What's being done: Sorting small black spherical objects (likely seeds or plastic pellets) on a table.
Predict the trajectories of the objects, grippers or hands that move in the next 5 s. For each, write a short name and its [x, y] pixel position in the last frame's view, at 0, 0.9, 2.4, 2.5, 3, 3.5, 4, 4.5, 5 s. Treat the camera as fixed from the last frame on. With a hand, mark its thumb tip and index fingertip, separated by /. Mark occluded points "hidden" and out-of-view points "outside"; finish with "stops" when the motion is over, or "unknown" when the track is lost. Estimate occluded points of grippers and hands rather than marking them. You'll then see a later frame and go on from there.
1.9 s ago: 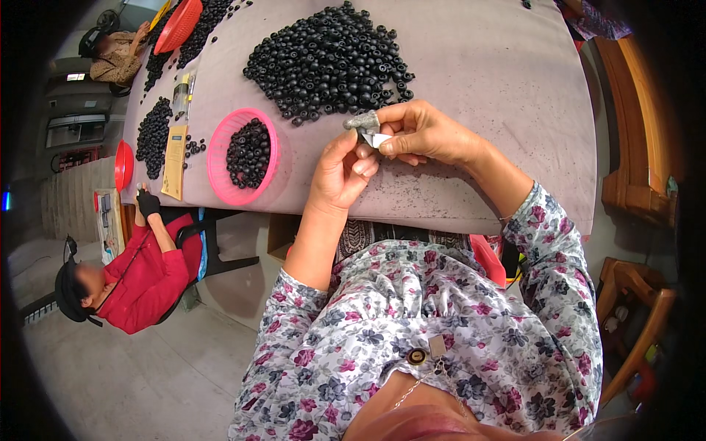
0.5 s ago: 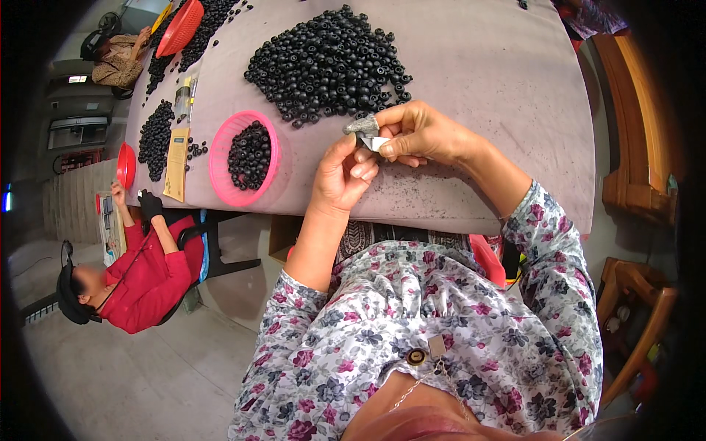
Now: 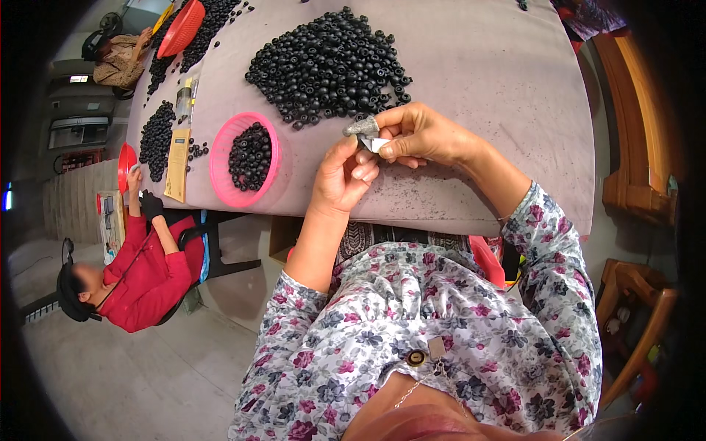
small white-handled knife: [377, 144] [404, 80] [407, 69] [403, 74] [379, 142] stops
black bead: hidden hidden [409, 139] [390, 131] [359, 134] stops
left hand: [347, 137]/[364, 140] [272, 145]/[269, 142] [410, 145]/[400, 140] [395, 134]/[389, 138] [344, 131]/[356, 137] stops
right hand: [381, 154]/[363, 145] [403, 85]/[398, 87] [406, 76]/[404, 75] [400, 83]/[395, 74] [379, 152]/[359, 128] [381, 153]/[364, 138] [381, 154]/[363, 138] [378, 147]/[365, 142] [377, 148]/[363, 139]

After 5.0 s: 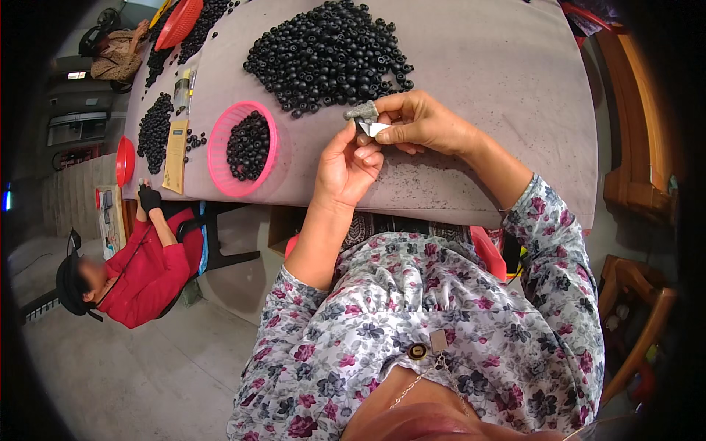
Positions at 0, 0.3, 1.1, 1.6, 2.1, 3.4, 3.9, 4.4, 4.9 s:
small white-handled knife: [376, 129] [377, 130] [377, 126] [379, 129] [377, 120] [413, 53] [401, 58] [373, 128] [373, 129]
black bead: [360, 125] [361, 125] [361, 125] [362, 127] [346, 140] hidden hidden hidden hidden
black bead: hidden hidden hidden hidden hidden [409, 112] [388, 110] [353, 116] [358, 121]
left hand: [346, 121]/[359, 124] [347, 122]/[362, 123] [349, 123]/[364, 129] [347, 124]/[363, 127] [333, 140]/[344, 137] [406, 117]/[399, 108] [386, 112]/[382, 102] [340, 114]/[352, 117] [338, 118]/[353, 121]
right hand: [376, 137]/[362, 128] [377, 138]/[363, 129] [378, 131]/[367, 130] [377, 136]/[364, 131] [378, 130]/[363, 123] [410, 61]/[411, 66] [400, 65]/[397, 65] [373, 136]/[356, 113] [373, 139]/[359, 125]

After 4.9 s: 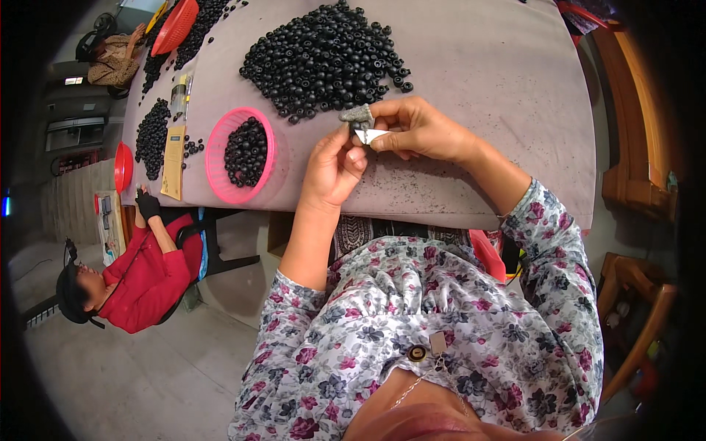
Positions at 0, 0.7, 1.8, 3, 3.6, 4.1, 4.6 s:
small white-handled knife: [373, 136] [373, 138] [374, 139] [376, 141] [376, 142] [377, 139] [401, 67]
left hand: [337, 124]/[352, 128] [340, 132]/[353, 136] [343, 134]/[354, 136] [346, 135]/[358, 135] [346, 137]/[358, 136] [346, 137]/[359, 132] [236, 138]/[239, 135]
right hand: [372, 145]/[358, 131] [377, 148]/[359, 136] [376, 148]/[359, 137] [379, 149]/[364, 141] [380, 151]/[363, 140] [380, 149]/[363, 138] [401, 71]/[395, 74]

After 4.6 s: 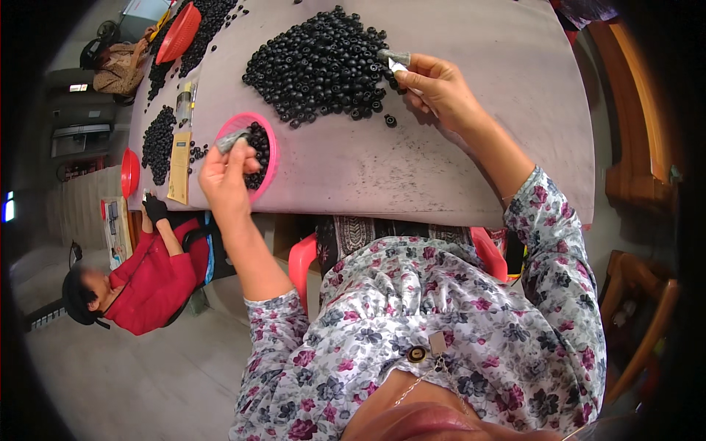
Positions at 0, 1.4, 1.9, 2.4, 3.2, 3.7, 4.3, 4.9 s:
small white-handled knife: [397, 68] [375, 136] [375, 136] [375, 137] [371, 136] [372, 129] [374, 135] [385, 89]
black bead: [390, 121] [355, 127] [356, 129] [357, 130] [358, 131] [357, 132] [356, 129] hidden
left hand: [239, 141]/[242, 139] [340, 125]/[351, 134] [341, 128]/[355, 134] [341, 128]/[356, 132] [344, 129]/[359, 135] [344, 130]/[359, 132] [343, 127]/[358, 129] [288, 141]/[286, 133]
right hand: [397, 73]/[392, 76] [378, 145]/[358, 127] [377, 147]/[356, 127] [376, 147]/[359, 133] [373, 143]/[365, 141] [374, 132]/[366, 134] [374, 145]/[360, 134] [385, 98]/[376, 93]

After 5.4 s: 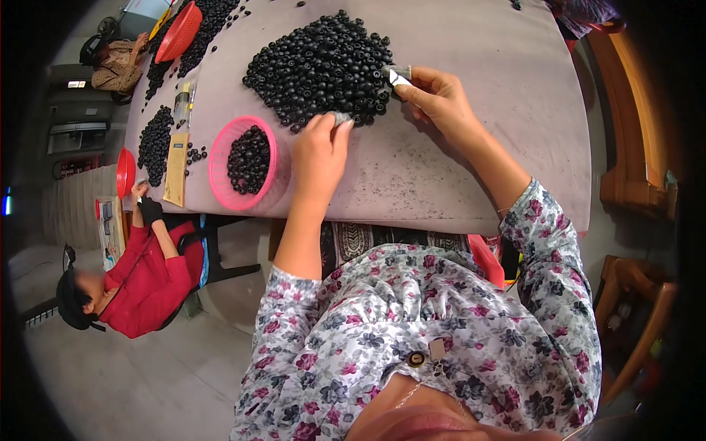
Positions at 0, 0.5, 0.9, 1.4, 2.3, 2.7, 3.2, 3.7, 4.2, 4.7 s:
small white-handled knife: [399, 80] [393, 87] [371, 142] [377, 109] [376, 113] [377, 110] [376, 154] stops
black bead: hidden [365, 126] [383, 184] [383, 184] [395, 172] [386, 161] [359, 142] stops
left hand: [348, 125]/[340, 128] [365, 131]/[356, 129] [336, 130]/[344, 132] [424, 219]/[413, 202] [393, 176]/[383, 174] [385, 167]/[379, 163] [343, 140]/[357, 139] [344, 143]/[362, 142] [342, 147]/[358, 145] [341, 145]/[356, 144]
right hand: [397, 86]/[398, 90] [391, 98]/[385, 89] [371, 152]/[357, 123] [375, 121]/[368, 105] [375, 121]/[368, 110] [375, 120]/[368, 107] [376, 167]/[354, 136] [372, 166]/[358, 149] stops

